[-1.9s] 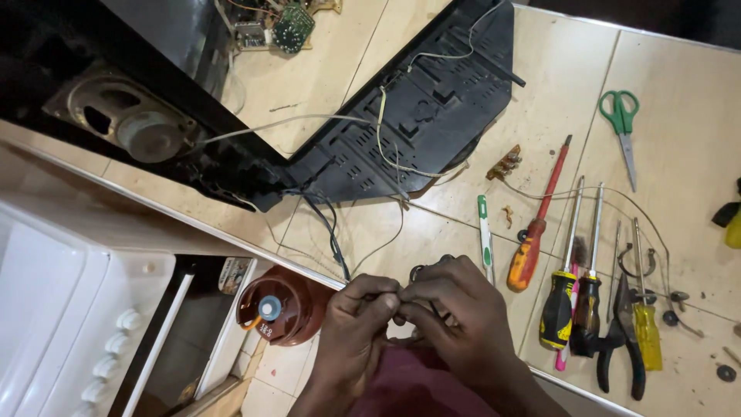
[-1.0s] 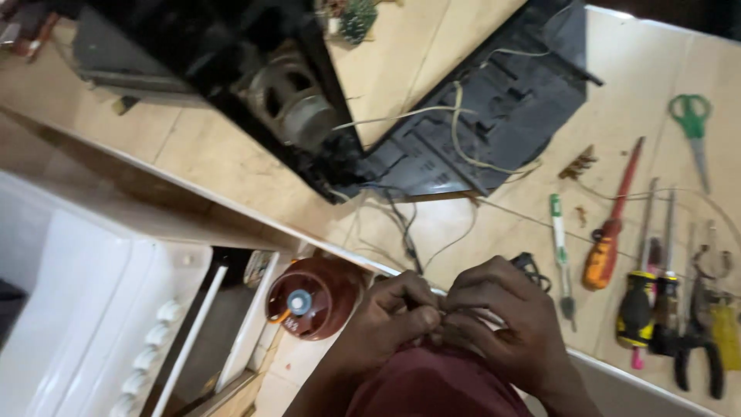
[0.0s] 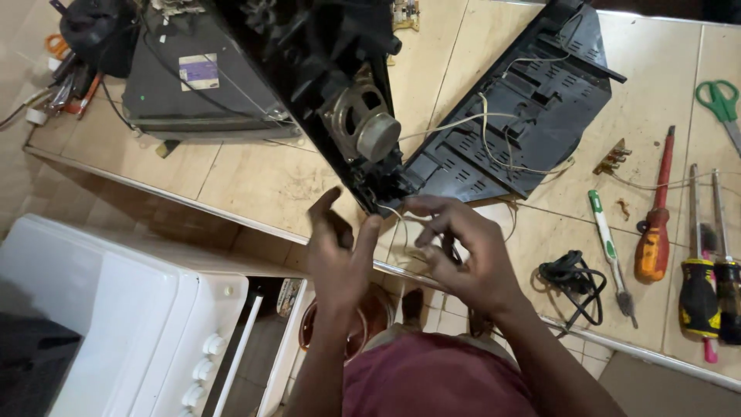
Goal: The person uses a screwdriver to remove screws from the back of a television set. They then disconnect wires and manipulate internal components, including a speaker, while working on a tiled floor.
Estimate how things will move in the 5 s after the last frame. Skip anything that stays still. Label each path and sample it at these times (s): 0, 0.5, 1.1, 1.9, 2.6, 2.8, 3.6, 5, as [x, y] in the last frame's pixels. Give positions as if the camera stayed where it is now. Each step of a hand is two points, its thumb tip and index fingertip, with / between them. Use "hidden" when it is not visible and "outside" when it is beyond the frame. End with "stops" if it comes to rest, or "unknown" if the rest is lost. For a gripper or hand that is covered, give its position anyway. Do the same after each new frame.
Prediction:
black TV casing with speaker: [365, 116] [388, 113] [350, 133] [382, 120] [393, 123] [395, 123] [396, 119] [405, 116]
left hand: [379, 217]/[339, 198] [387, 206]/[367, 193] [361, 203]/[345, 195] [388, 200]/[369, 200] [393, 203]/[376, 205] [390, 202]/[377, 201] [386, 204]/[375, 200] [389, 205]/[379, 188]
right hand: [419, 244]/[423, 242] [398, 246]/[401, 227] [402, 241]/[406, 227] [404, 222]/[409, 218] [390, 207]/[394, 200] [390, 204]/[391, 198] [385, 197]/[393, 193] [387, 197]/[399, 195]

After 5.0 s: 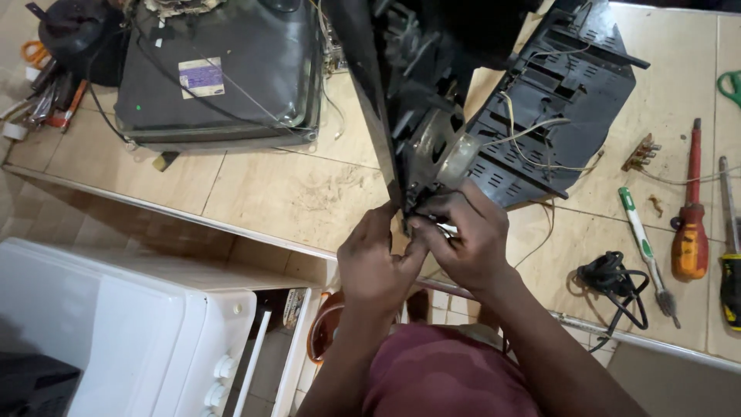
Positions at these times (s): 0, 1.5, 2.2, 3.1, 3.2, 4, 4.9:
black TV casing with speaker: [440, 130] [424, 126] [434, 136] [452, 126] [461, 123] [384, 156] [373, 145]
translucent yellow-handled screwdriver: outside outside outside hidden hidden outside [635, 290]
left hand: [412, 220]/[399, 202] [407, 241]/[389, 205] [403, 251]/[391, 210] [413, 233]/[398, 201] [415, 242]/[401, 204] [402, 238]/[378, 236] [397, 230]/[371, 219]
right hand: [411, 212]/[423, 209] [420, 230]/[424, 223] [416, 233]/[427, 225] [410, 219]/[421, 218] [409, 217]/[424, 218] outside unknown

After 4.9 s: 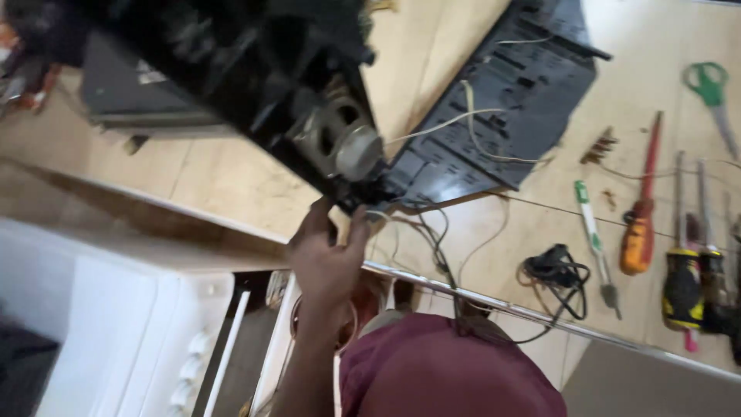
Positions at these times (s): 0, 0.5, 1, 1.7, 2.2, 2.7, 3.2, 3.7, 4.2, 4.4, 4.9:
black TV casing with speaker: [342, 127] [343, 120] [349, 124] [355, 126] [358, 127] [362, 124] [364, 128] [384, 121] [360, 123] [360, 128] [358, 121]
translucent yellow-handled screwdriver: [587, 273] [446, 273] [430, 270] [428, 270] [428, 272] [430, 272] [412, 270] [410, 283] [418, 280] [420, 277] [412, 286]
left hand: [363, 211]/[339, 200] [356, 211]/[330, 191] [357, 212]/[333, 194] [355, 215]/[334, 194] [353, 216]/[334, 196] [354, 218]/[329, 192] [346, 221]/[325, 198] [343, 215]/[318, 193] [342, 216]/[324, 189] [344, 218]/[327, 189] [344, 217]/[330, 196]

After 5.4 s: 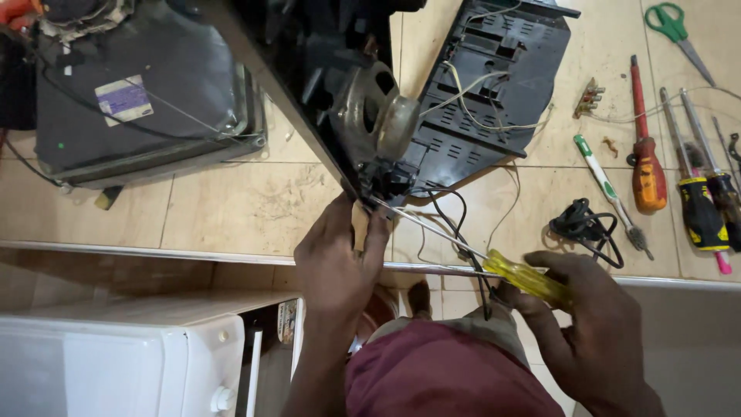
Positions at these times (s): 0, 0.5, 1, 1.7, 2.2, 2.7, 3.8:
black TV casing with speaker: [376, 107] [373, 107] [372, 108] [367, 107] [362, 107] [364, 103] [360, 115]
translucent yellow-handled screwdriver: [489, 262] [492, 262] [499, 245] [493, 247] [480, 261] [483, 263] [431, 343]
left hand: [377, 213]/[356, 191] [382, 212]/[358, 189] [384, 215]/[359, 186] [378, 215]/[352, 192] [376, 212]/[349, 200] [378, 211]/[349, 201] [362, 281]/[382, 256]
right hand: [519, 297]/[537, 263] [533, 279]/[520, 290] [545, 258]/[539, 266] [533, 274]/[531, 250] [497, 289]/[510, 259] [504, 278]/[492, 262] [432, 340]/[419, 321]

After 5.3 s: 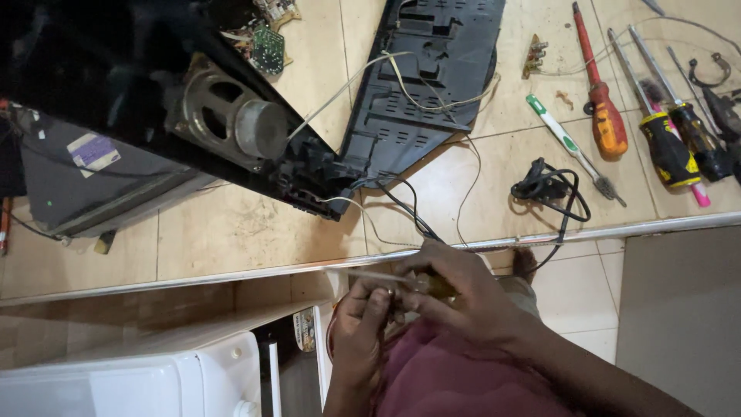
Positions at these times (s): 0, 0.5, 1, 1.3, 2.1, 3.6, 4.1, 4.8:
black TV casing with speaker: [243, 114] [243, 114] [243, 114] [243, 114] [243, 114] [243, 114] [239, 155] [227, 156]
translucent yellow-handled screwdriver: [415, 281] [452, 262] [449, 273] [431, 283] hidden hidden hidden [391, 239]
small metal screw: [387, 293] [341, 261] [342, 261] [338, 270] hidden hidden hidden hidden
left hand: [382, 294]/[391, 288] [337, 266]/[338, 258] [339, 272]/[338, 258] [334, 279]/[338, 265] [354, 279]/[357, 270] [322, 235]/[283, 232] [328, 224]/[303, 211] [325, 215]/[302, 203]
right hand: [410, 303]/[403, 273] [464, 283]/[456, 259] [467, 296]/[450, 270] [450, 306]/[418, 269] [402, 298]/[365, 272] [389, 239]/[345, 216] [383, 238]/[351, 220] [386, 235]/[352, 214]

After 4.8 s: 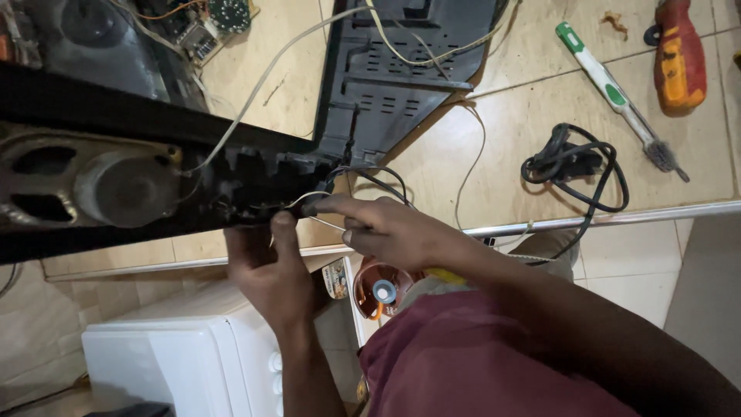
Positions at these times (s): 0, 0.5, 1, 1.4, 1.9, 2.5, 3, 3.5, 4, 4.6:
black TV casing with speaker: [127, 180] [127, 185] [127, 185] [127, 185] [127, 185] [109, 211] [110, 182] stops
translucent yellow-handled screwdriver: [359, 235] [368, 242] [355, 232] [343, 223] [337, 226] [326, 228] [347, 205] [402, 228] hidden hidden
left hand: [284, 213]/[257, 201] [323, 239]/[335, 229] [313, 229]/[321, 221] [304, 224]/[320, 239] [298, 213]/[268, 227] [299, 222]/[276, 215] [353, 235]/[328, 230] [340, 240]/[329, 237] [324, 261]/[337, 263] [318, 258]/[328, 265]
right hand: [352, 231]/[313, 209] [395, 264]/[341, 231] [375, 254]/[373, 222] [367, 252]/[362, 217] [366, 236]/[354, 222] [347, 235]/[336, 220] [357, 222]/[351, 200] [392, 256]/[399, 240] [330, 273]/[333, 264] [334, 266]/[326, 256]

